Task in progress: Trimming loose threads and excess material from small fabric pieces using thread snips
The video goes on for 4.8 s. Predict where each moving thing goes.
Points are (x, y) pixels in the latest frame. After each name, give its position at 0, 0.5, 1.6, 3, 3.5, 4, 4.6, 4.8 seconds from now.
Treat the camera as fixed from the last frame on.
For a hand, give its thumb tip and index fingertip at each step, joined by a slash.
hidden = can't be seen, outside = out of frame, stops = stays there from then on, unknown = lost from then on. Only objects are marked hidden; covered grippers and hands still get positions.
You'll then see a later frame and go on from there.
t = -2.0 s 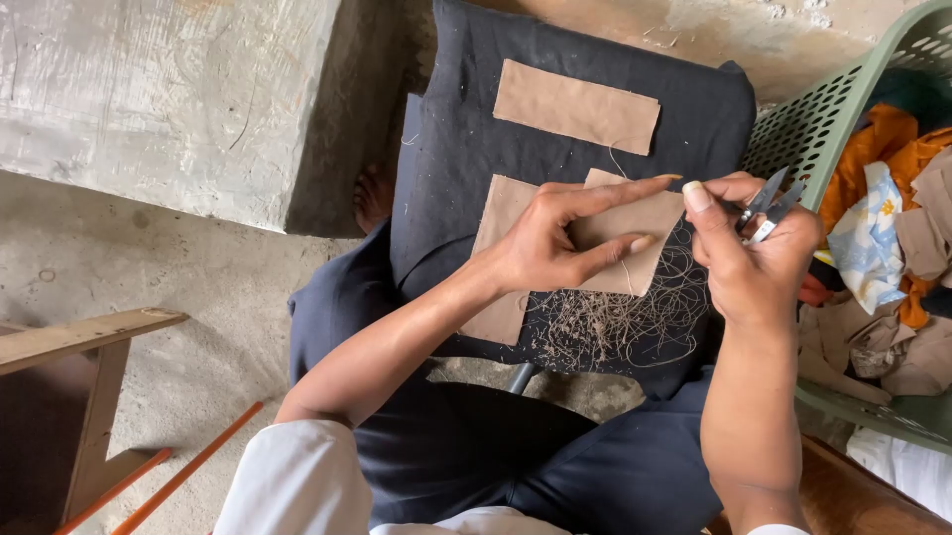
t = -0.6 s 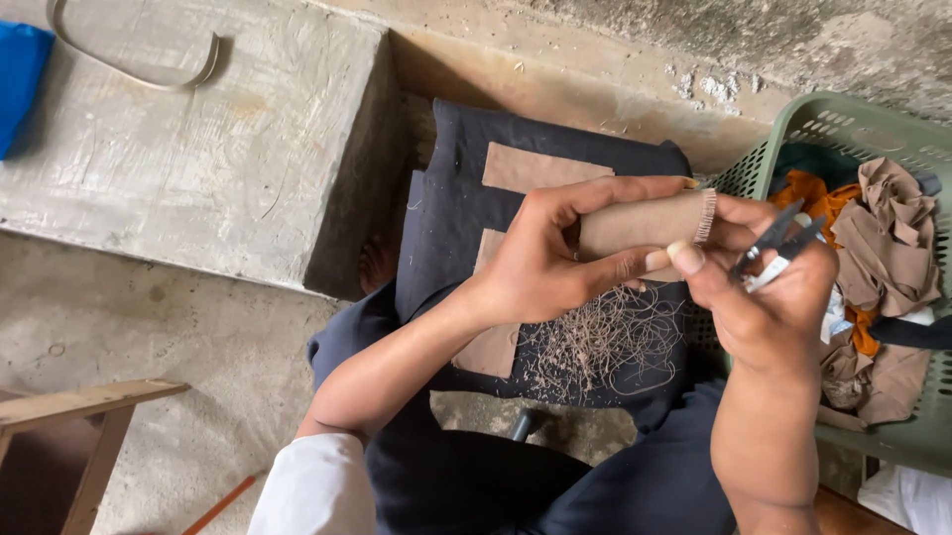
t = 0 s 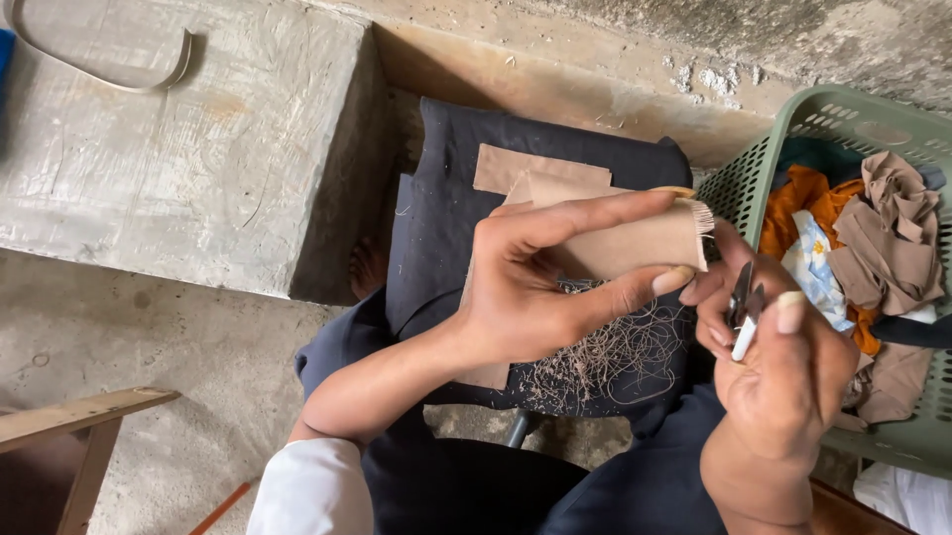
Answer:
tan fabric piece with frayed edge: (619, 241) (628, 254) (633, 261) (641, 264) stops
thread snips with white handle: (744, 314) (715, 321) stops
left hand: (668, 287)/(661, 198) (682, 296)/(663, 198) (686, 306)/(669, 213) (694, 306)/(678, 215) (695, 307)/(681, 219) stops
right hand: (784, 305)/(723, 232) (733, 310)/(706, 306) (732, 303)/(745, 372) (743, 306)/(720, 364) (740, 296)/(719, 361) (736, 294)/(709, 357) stops

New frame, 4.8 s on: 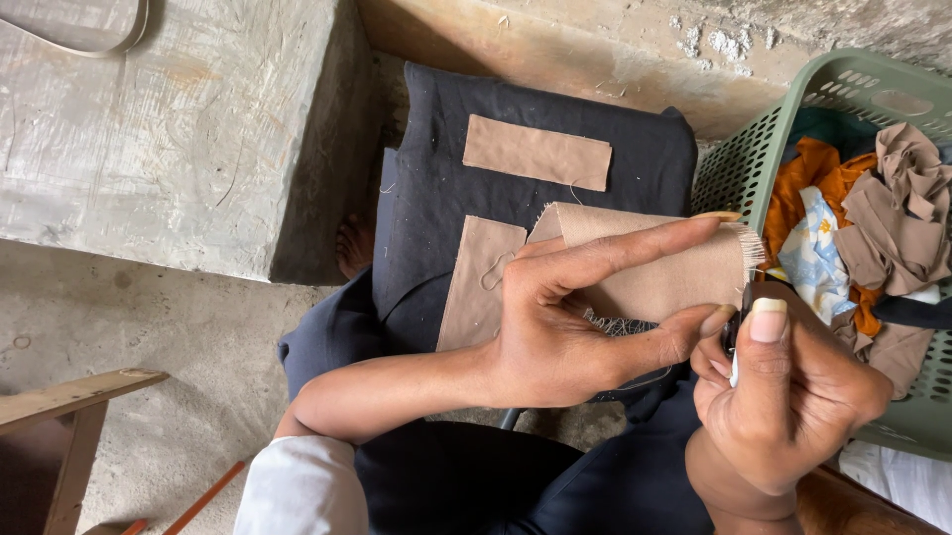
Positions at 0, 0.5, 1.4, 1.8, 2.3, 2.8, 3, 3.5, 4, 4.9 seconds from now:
tan fabric piece with frayed edge: (653, 272) (653, 272) (659, 275) (665, 284) (659, 258) (651, 258) (652, 258) (654, 271) (631, 284) (623, 291)
thread snips with white handle: (738, 328) (737, 326) (779, 319) (799, 330) (816, 311) (815, 325) (808, 316) (788, 344) (760, 346) (751, 349)
left hand: (712, 316)/(703, 220) (713, 316)/(704, 221) (709, 316)/(713, 232) (723, 323)/(733, 252) (705, 285)/(718, 230) (695, 297)/(708, 236) (709, 303)/(715, 235) (685, 324)/(703, 239) (657, 344)/(672, 229) (676, 343)/(683, 267)
right hand: (761, 301)/(724, 374) (756, 300)/(726, 375) (779, 339)/(756, 283) (747, 296)/(753, 355) (772, 273)/(751, 302) (747, 287)/(724, 301) (760, 305)/(741, 296) (732, 322)/(722, 335) (700, 330)/(708, 334) (689, 326)/(696, 331)

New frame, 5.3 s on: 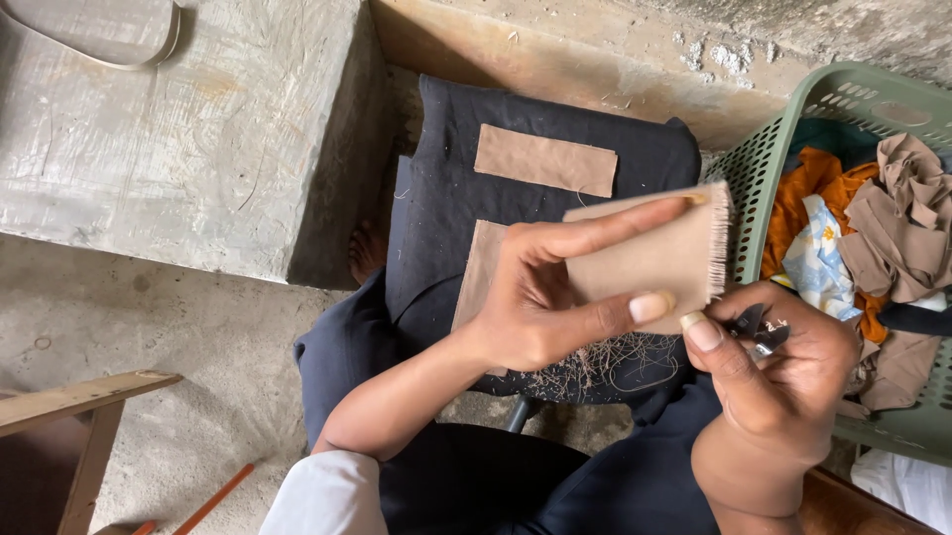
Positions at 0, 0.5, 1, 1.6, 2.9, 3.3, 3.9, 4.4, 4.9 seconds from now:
tan fabric piece with frayed edge: (644, 257) (619, 267) (625, 269) (598, 242) (622, 277) stops
thread snips with white handle: (757, 333) (733, 322) (717, 330) (728, 327) (712, 312) stops
left hand: (657, 307)/(672, 212) (653, 309)/(637, 224) (665, 306)/(652, 230) (647, 279)/(600, 190) (673, 311)/(647, 229) stops
right hand: (696, 318)/(701, 338) (772, 311)/(694, 289) (734, 313)/(712, 375) (768, 293)/(724, 307) (730, 301)/(709, 371) (727, 302)/(701, 371) (726, 308)/(723, 368) (727, 306)/(709, 380) (728, 306)/(723, 380)

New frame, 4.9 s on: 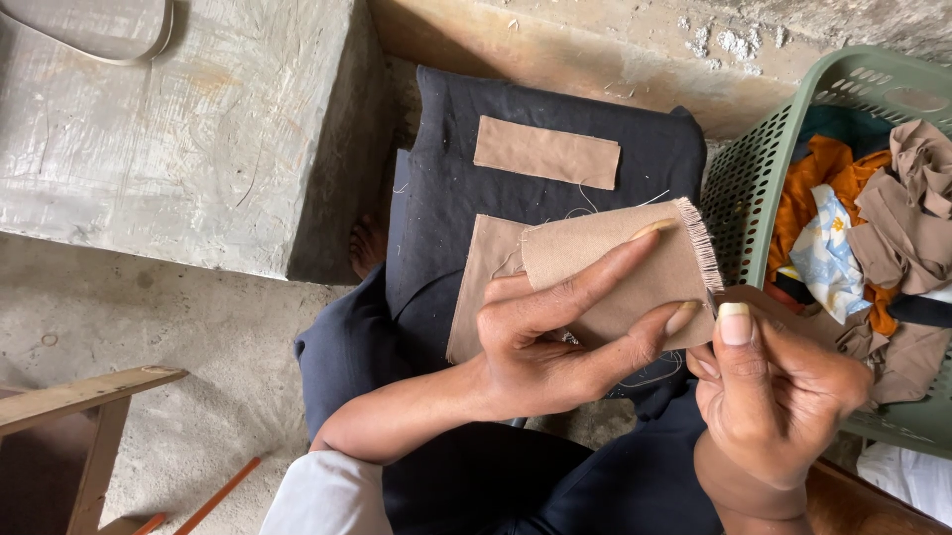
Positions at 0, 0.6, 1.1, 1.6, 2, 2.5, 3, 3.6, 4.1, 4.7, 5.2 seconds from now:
thread snips with white handle: (714, 312) (714, 312) (745, 326) (753, 330) (727, 330) (722, 306) (732, 318) (720, 312) stops
left hand: (679, 315)/(645, 232) (681, 317)/(646, 230) (680, 315)/(644, 228) (655, 311)/(624, 210) (665, 314)/(613, 205) (661, 306)/(606, 198) (661, 310)/(608, 202) (679, 313)/(626, 212) stops
right hand: (733, 307)/(727, 384) (732, 305)/(742, 390) (754, 344)/(729, 297) (696, 321)/(713, 312) (776, 313)/(701, 287) (749, 298)/(743, 290) (770, 314)/(719, 258) (745, 300)/(739, 387) (743, 302)/(763, 386) (738, 300)/(736, 375) (741, 308)/(730, 380)

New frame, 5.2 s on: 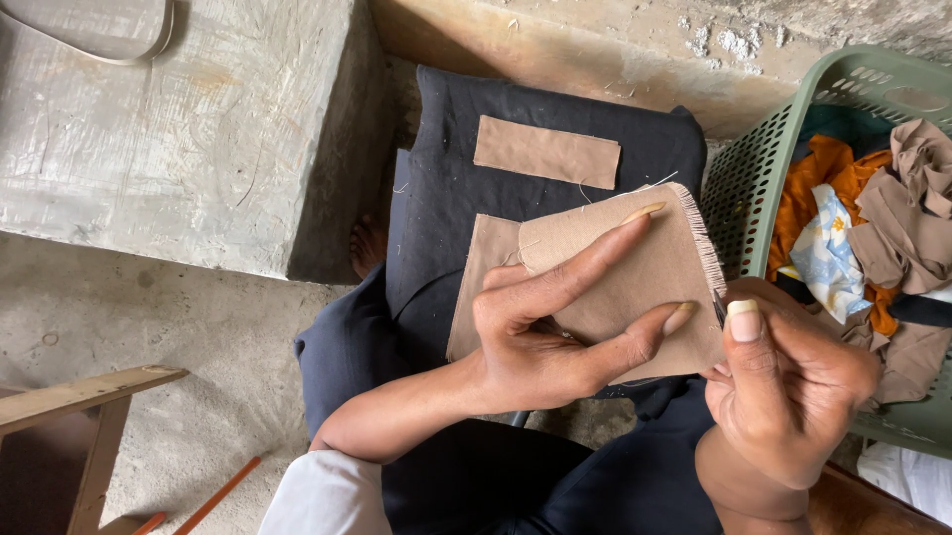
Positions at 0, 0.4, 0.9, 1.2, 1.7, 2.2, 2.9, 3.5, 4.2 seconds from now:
tan fabric piece with frayed edge: (628, 278) (627, 278) (628, 276) (627, 278) (627, 280) (627, 281) (629, 283) (645, 291) (629, 281)
left hand: (680, 316)/(629, 215) (681, 316)/(631, 215) (682, 316)/(629, 214) (684, 318)/(629, 213) (682, 320)/(629, 215) (681, 316)/(625, 215) (682, 320)/(629, 216) (693, 326)/(648, 227) (680, 318)/(628, 214)
right hand: (742, 307)/(731, 379) (741, 304)/(742, 381) (740, 301)/(740, 384) (738, 300)/(742, 384) (735, 302)/(727, 382) (736, 300)/(728, 381) (748, 301)/(755, 384) (749, 303)/(756, 382) (761, 295)/(745, 293)

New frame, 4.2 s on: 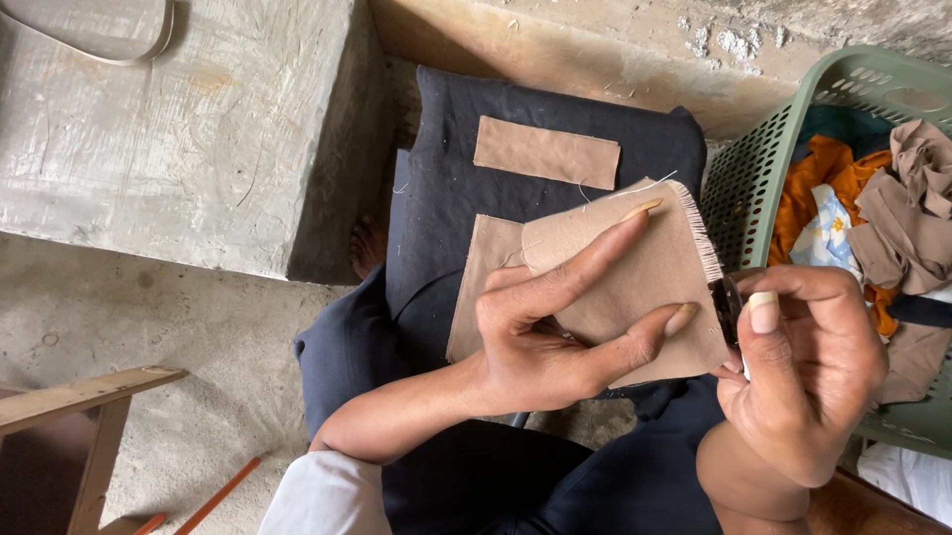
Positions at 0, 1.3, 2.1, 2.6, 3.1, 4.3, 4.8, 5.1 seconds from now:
left hand: (681, 317)/(629, 213) (693, 328)/(647, 223) stops
right hand: (762, 294)/(746, 292) (749, 295)/(729, 359) (748, 298)/(744, 373) (746, 299)/(745, 375) (751, 299)/(732, 360) (749, 302)/(726, 349) (748, 298)/(738, 369) (751, 303)/(723, 310)

